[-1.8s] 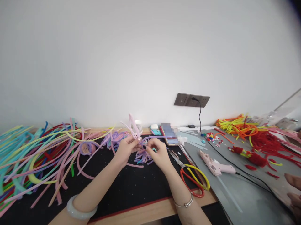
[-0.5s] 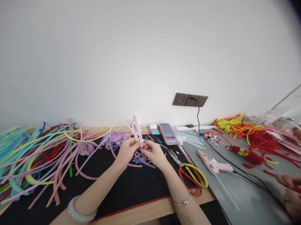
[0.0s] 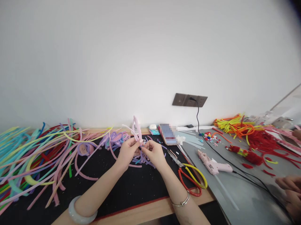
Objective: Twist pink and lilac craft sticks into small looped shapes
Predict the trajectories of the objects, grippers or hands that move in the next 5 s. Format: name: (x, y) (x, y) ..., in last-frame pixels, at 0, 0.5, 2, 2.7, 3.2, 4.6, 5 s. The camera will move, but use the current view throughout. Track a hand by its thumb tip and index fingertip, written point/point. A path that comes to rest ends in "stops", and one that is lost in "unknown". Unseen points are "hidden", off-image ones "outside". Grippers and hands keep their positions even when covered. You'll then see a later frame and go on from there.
left hand: (145, 140)/(142, 143) (144, 140)/(143, 142) (148, 145)/(147, 146) (144, 142)/(144, 143) (145, 143)/(144, 144) (143, 144)/(141, 146) (143, 148)/(141, 148)
right hand: (141, 148)/(145, 151) (143, 148)/(148, 146) (146, 143)/(152, 149) (149, 141)/(151, 140) (139, 153)/(142, 150) (142, 152)/(144, 149) (142, 155)/(143, 151)

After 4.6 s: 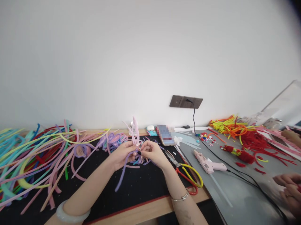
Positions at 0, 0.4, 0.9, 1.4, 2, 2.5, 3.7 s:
pink and lilac pipe cleaner bundle: (136, 139) (137, 141) (137, 138) (133, 134) (138, 139) (137, 139) (143, 146)
left hand: (141, 145)/(139, 147) (141, 148)/(139, 148) (140, 144)/(138, 145) (138, 139)/(137, 141) (143, 143)/(143, 146) (143, 145)/(142, 148) (145, 166)/(140, 172)
right hand: (140, 153)/(142, 150) (140, 155)/(141, 152) (141, 150)/(145, 155) (153, 142)/(150, 139) (142, 146)/(144, 152) (143, 145)/(146, 151) (138, 156)/(141, 161)

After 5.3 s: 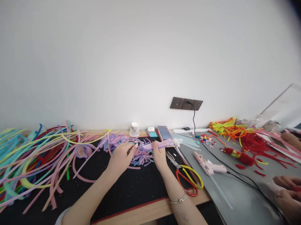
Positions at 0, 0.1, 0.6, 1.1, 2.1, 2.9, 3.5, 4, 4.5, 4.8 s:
pink and lilac pipe cleaner bundle: (150, 146) (148, 148) (147, 151) (148, 153) (148, 153) (148, 151) (146, 150) (145, 152) stops
left hand: (136, 146)/(136, 152) (138, 147)/(137, 157) (143, 150)/(140, 161) (147, 157)/(147, 165) (148, 159)/(143, 168) (143, 154)/(137, 162) (138, 148)/(133, 159) (140, 148)/(138, 160) (134, 146)/(131, 156) (137, 146)/(136, 153)

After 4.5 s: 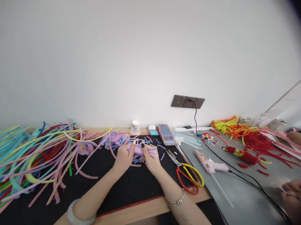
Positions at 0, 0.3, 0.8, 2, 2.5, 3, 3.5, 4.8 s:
left hand: (135, 143)/(132, 153) (138, 144)/(137, 150) (139, 145)/(141, 146) (142, 154)/(136, 159) (142, 153)/(134, 158) (144, 157)/(140, 164) (144, 151)/(139, 159) (146, 155)/(142, 163)
right hand: (144, 145)/(139, 153) (147, 143)/(142, 150) (149, 142)/(147, 150) (144, 146)/(144, 155) (143, 146)/(144, 155) (143, 147)/(143, 155) (146, 144)/(150, 152) (142, 147)/(141, 154)

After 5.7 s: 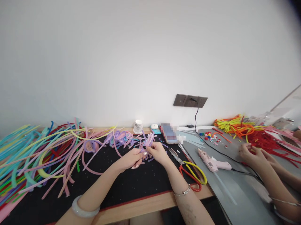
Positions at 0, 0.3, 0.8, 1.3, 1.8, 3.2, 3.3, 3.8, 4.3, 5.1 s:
left hand: (148, 151)/(140, 161) (148, 154)/(143, 161) (151, 160)/(144, 166) (147, 149)/(145, 148) (143, 148)/(136, 156) (148, 145)/(148, 152) (146, 144)/(147, 151) (144, 143)/(143, 154) stops

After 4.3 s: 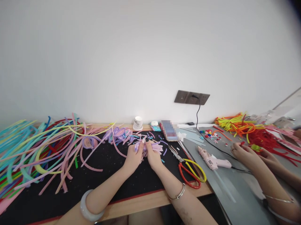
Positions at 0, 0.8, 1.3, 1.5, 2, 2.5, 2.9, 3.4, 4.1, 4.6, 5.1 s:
pink and lilac pipe cleaner bundle: (144, 146) (143, 146) (144, 146) (142, 151) (145, 146) (143, 152) (145, 155) (145, 151) (145, 145) (141, 149) (144, 147)
right hand: (147, 140)/(144, 145) (145, 142)/(145, 150) (145, 143)/(147, 153) (151, 136)/(150, 154) (146, 140)/(148, 149) (148, 136)/(150, 153) (147, 140)/(153, 151) unknown

